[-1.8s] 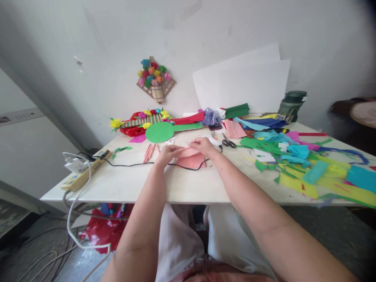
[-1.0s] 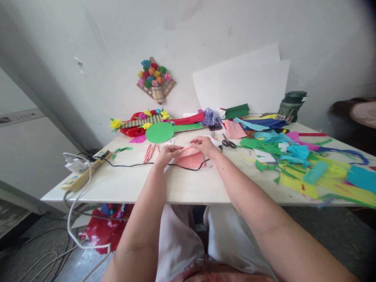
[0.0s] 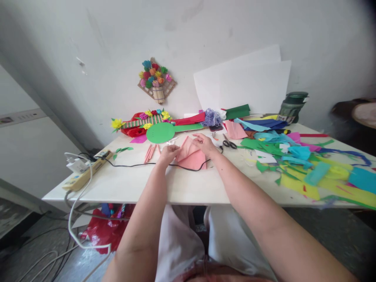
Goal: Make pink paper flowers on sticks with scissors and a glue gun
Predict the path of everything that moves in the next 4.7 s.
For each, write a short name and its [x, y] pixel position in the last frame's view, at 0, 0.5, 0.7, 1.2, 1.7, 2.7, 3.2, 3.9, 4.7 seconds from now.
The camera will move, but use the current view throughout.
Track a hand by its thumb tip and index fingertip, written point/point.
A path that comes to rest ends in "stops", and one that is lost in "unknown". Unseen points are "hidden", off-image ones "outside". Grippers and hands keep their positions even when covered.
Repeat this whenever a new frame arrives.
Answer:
pink crepe paper sheet with rolled edge: [190, 155] [186, 151] [185, 150] [183, 146] [181, 148] [182, 150] stops
white corded glue gun: [215, 143] [215, 143] [215, 143] [215, 143] [215, 143] [209, 140] [209, 128] [204, 132] [199, 136]
left hand: [183, 150]/[181, 153] [177, 145]/[176, 148] [176, 144]/[175, 147] [172, 142]/[172, 145] [174, 142]/[173, 146] [173, 143]/[172, 144] [173, 143]/[172, 143] [172, 143]/[171, 143] [174, 144]/[174, 144]
right hand: [191, 142]/[191, 136] [194, 143]/[194, 140] [193, 145]/[194, 141] [195, 145]/[195, 145] [205, 140]/[203, 134] [216, 143]/[214, 139] [208, 136]/[211, 130] [198, 140]/[200, 140] [193, 141]/[195, 146]

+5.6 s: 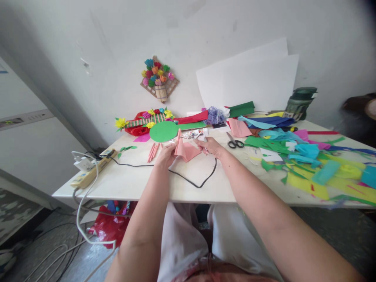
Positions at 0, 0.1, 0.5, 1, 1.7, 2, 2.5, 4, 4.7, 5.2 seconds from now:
white corded glue gun: [199, 135] [199, 135] [201, 134] [201, 133] [203, 131] [202, 131] [200, 133] [195, 138] [194, 140] [194, 140]
right hand: [193, 141]/[200, 146] [193, 141]/[200, 146] [195, 139]/[201, 145] [196, 138]/[201, 144] [197, 135]/[203, 142] [196, 136]/[202, 143] [194, 139]/[201, 144] [190, 145]/[198, 148] stops

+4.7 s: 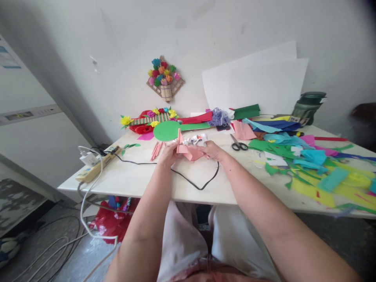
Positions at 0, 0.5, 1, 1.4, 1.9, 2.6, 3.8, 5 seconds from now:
pink crepe paper sheet with rolled edge: [189, 152] [188, 152] [188, 152] [187, 152] [187, 153] [187, 153] [188, 151] [195, 159]
white corded glue gun: [197, 140] [197, 141] [197, 141] [196, 143] [195, 144] [195, 144] [208, 143] hidden
left hand: [179, 142]/[179, 141] [179, 141]/[178, 141] [179, 141]/[178, 141] [179, 140]/[177, 141] [177, 140]/[176, 142] [177, 140]/[175, 142] [180, 142]/[178, 143] [188, 150]/[187, 150]
right hand: [193, 147]/[200, 151] [192, 148]/[200, 151] [192, 148]/[199, 151] [192, 151]/[201, 154] [191, 153]/[201, 155] [191, 153]/[201, 155] [212, 146]/[213, 143] [201, 146]/[193, 129]

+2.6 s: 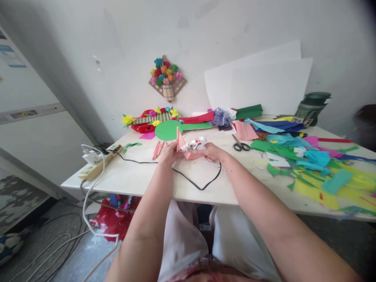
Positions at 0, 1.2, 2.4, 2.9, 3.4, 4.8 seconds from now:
pink crepe paper sheet with rolled edge: [188, 153] [189, 151] [196, 159] stops
white corded glue gun: [197, 143] [209, 142] hidden hidden hidden hidden
left hand: [179, 139]/[177, 142] [182, 141]/[180, 143] [190, 150]/[189, 150] [186, 148]/[185, 149] [188, 149]/[187, 149] [190, 150]/[190, 150]
right hand: [193, 153]/[202, 155] [213, 146]/[215, 143] [202, 146]/[195, 129] [200, 145]/[192, 134] [199, 143]/[200, 147] [196, 139]/[206, 146]

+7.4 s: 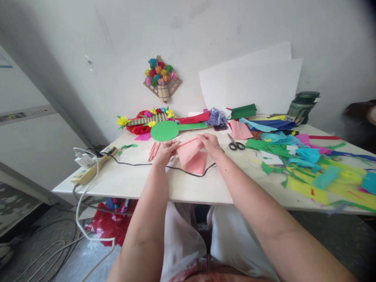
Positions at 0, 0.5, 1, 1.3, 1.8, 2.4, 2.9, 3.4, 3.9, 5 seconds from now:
left hand: [179, 142]/[180, 144] [181, 142]/[183, 146] [186, 147]/[182, 152] [186, 146]/[182, 152] [188, 149]/[188, 149] [189, 150]/[188, 151] [188, 149]/[186, 149] [183, 143]/[183, 144] [183, 144]/[184, 145] [186, 147]/[186, 147]
right hand: [198, 134]/[201, 142] [196, 136]/[199, 142] [193, 140]/[195, 145] [193, 140]/[193, 143] [191, 143]/[192, 148] [189, 145]/[192, 149] [194, 140]/[197, 145] [197, 136]/[200, 142] [196, 137]/[198, 142] [194, 140]/[197, 145]

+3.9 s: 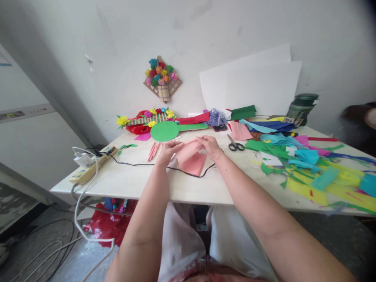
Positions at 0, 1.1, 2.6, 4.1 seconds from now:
left hand: [183, 144]/[184, 145] [186, 147]/[186, 148] [187, 148]/[180, 154] [178, 142]/[177, 150]

